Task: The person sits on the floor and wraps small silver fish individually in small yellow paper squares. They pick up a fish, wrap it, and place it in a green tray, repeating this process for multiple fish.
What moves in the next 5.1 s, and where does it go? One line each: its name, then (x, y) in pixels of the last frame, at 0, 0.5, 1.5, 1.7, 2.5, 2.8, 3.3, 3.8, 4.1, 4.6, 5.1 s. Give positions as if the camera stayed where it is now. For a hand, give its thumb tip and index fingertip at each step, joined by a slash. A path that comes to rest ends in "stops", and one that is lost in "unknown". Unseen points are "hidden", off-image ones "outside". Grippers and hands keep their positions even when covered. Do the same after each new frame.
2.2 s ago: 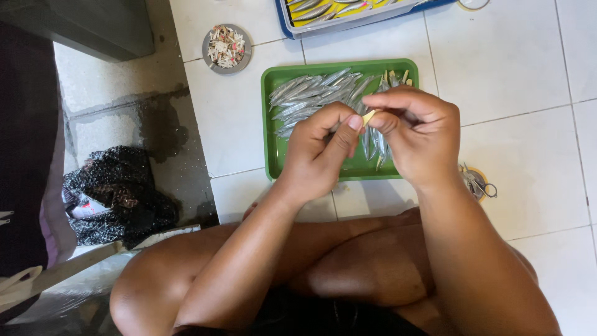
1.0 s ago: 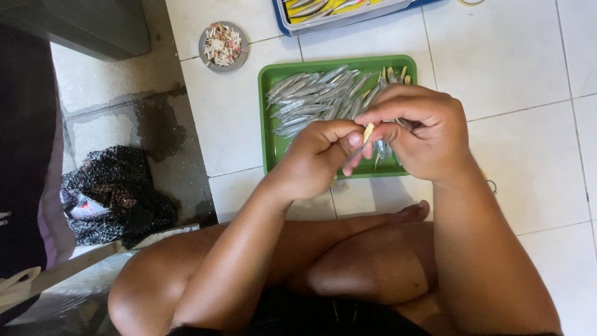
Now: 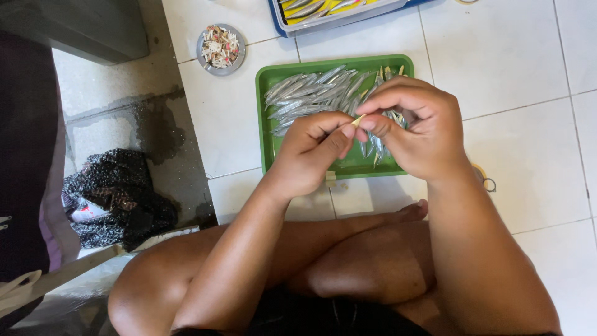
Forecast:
silver fish-shaped lure: (340, 133) (339, 133) (391, 98) (376, 128) hidden hidden hidden hidden hidden hidden hidden
yellow paper tape strip: (358, 120) (358, 123) (366, 129) (365, 153) hidden hidden hidden hidden hidden hidden hidden
silver fish-shaped lure: hidden hidden hidden hidden hidden hidden hidden (328, 149) (330, 148) (335, 116) (267, 105)
left hand: (353, 128)/(362, 141) (359, 129)/(362, 142) (361, 132)/(353, 147) (351, 150)/(345, 153) (304, 120)/(300, 115) (305, 119)/(300, 115) (308, 119)/(303, 116) (309, 120)/(305, 117) (308, 121)/(303, 118) (316, 116)/(311, 115) (275, 108)/(282, 100)
right hand: (360, 117)/(360, 112) (354, 99)/(361, 117) (409, 78)/(404, 87) (384, 108)/(379, 104) (351, 134)/(361, 126) (352, 134)/(362, 126) (353, 132)/(357, 128) (342, 145)/(338, 136) (348, 141)/(344, 134) (351, 125)/(352, 115) (326, 165)/(326, 162)

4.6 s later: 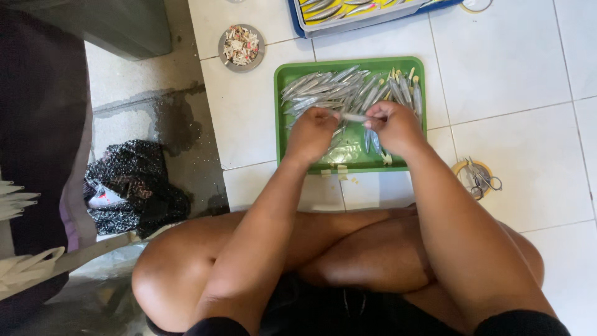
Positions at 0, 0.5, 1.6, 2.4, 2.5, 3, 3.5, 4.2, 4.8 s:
silver fish-shaped lure: (352, 118) (301, 95) (309, 133) (307, 143) (310, 145) (311, 146) (333, 155) stops
yellow paper tape strip: (342, 171) (342, 171) (339, 183) (343, 186) (338, 179) (337, 164) (354, 167) (348, 159) (345, 161)
left hand: (336, 116)/(330, 116) (308, 98)/(315, 91) (315, 138)/(319, 139) (315, 148)/(317, 144) (324, 153)/(320, 146) (336, 149)/(331, 147) (326, 158)/(344, 128) (333, 163)/(337, 161) (328, 157)/(337, 156)
right hand: (366, 127)/(367, 118) (339, 166)/(339, 163) (339, 169)/(341, 173) (337, 173)/(338, 173) (332, 166)/(333, 162) (329, 143)/(328, 135) (353, 147)/(351, 145) (346, 147)/(353, 143) (345, 146)/(350, 138)

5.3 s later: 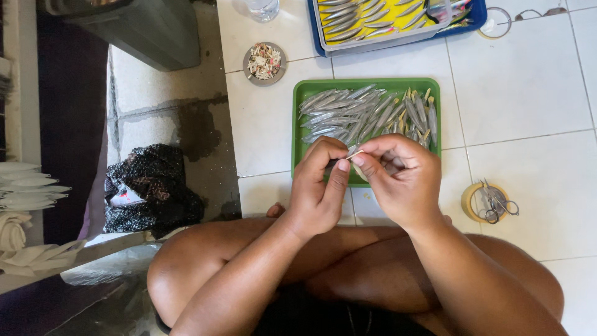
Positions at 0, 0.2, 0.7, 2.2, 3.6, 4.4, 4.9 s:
yellow paper tape strip: (356, 163) (355, 165) (355, 165) (356, 140) (353, 140) (358, 136) (360, 132)
left hand: (342, 157)/(348, 161) (339, 157)/(349, 166) (340, 151)/(348, 171) (341, 156)/(343, 149) (333, 146)/(341, 135) (338, 136)/(352, 138) (343, 138)/(356, 142)
right hand: (355, 153)/(362, 146) (352, 155)/(359, 148) (353, 156)/(360, 148) (353, 148)/(355, 144) (353, 147)/(357, 139) (362, 138)/(357, 132) (368, 130)/(364, 125)

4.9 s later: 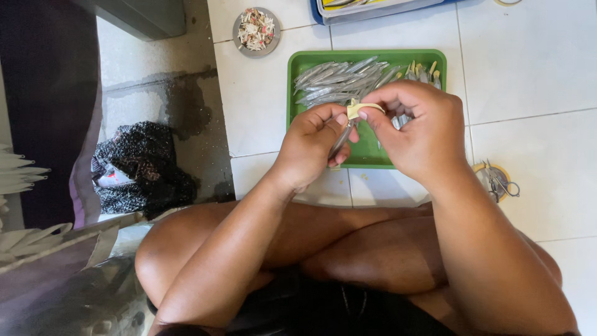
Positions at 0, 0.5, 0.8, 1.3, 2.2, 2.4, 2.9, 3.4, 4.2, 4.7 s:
left hand: (341, 116)/(354, 121) (340, 116)/(355, 120) (341, 118)/(354, 124) (343, 118)/(356, 126) (354, 120)/(358, 131) (354, 120)/(358, 136) (354, 125)/(361, 133) (353, 123)/(362, 135) (349, 122)/(355, 140) (351, 128)/(356, 144)
right hand: (368, 107)/(364, 101) (367, 105)/(366, 100) (368, 106)/(368, 99) (370, 105)/(373, 99) (372, 103)/(377, 98) (371, 103)/(375, 99) (360, 113)/(365, 115) (369, 102)/(365, 113) (353, 109)/(361, 116) (358, 110)/(367, 120)

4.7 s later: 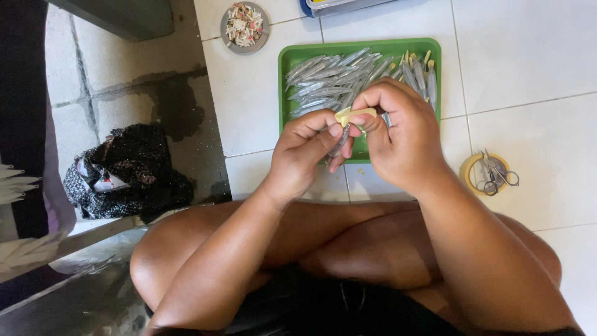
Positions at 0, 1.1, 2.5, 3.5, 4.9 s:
silver fish-shaped lure: (340, 142) (339, 137) (330, 134) (321, 131) (335, 149)
yellow paper tape strip: (352, 115) (353, 115) (350, 145) (345, 149) (352, 113)
left hand: (341, 125)/(346, 143) (347, 124)/(344, 125) (343, 139)/(339, 130) (332, 141)/(327, 127) (338, 124)/(334, 107)
right hand: (346, 108)/(356, 117) (359, 115)/(366, 122) (346, 143)/(358, 149) (345, 153)/(362, 160) (355, 118)/(359, 123)

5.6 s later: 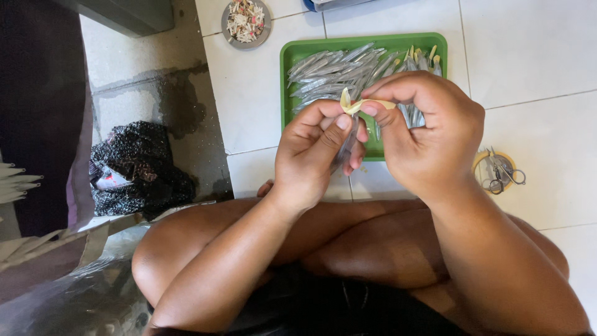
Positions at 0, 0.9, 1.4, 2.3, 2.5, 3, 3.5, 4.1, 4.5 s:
silver fish-shaped lure: (346, 145) (348, 151) (346, 154) (348, 157) (349, 158) (351, 170) (347, 166) (341, 141) (334, 138)
yellow paper tape strip: (359, 105) (360, 115) (356, 116) (356, 130) (356, 131) (372, 152) (379, 155) (373, 120) (361, 123)
left hand: (346, 121)/(350, 121) (350, 129)/(347, 141) (346, 134)/(345, 144) (339, 143)/(346, 156) (343, 146)/(348, 156) (354, 161)/(358, 177) (374, 170)/(370, 171) (362, 132)/(362, 129) (350, 129)/(354, 123)
right hand: (367, 92)/(372, 101) (384, 103)/(368, 110) (364, 95)/(365, 114) (365, 121)/(371, 123) (368, 124)/(370, 125) (372, 143)/(371, 140) (358, 139)/(362, 151) (369, 117)/(369, 121) (367, 114)/(362, 113)

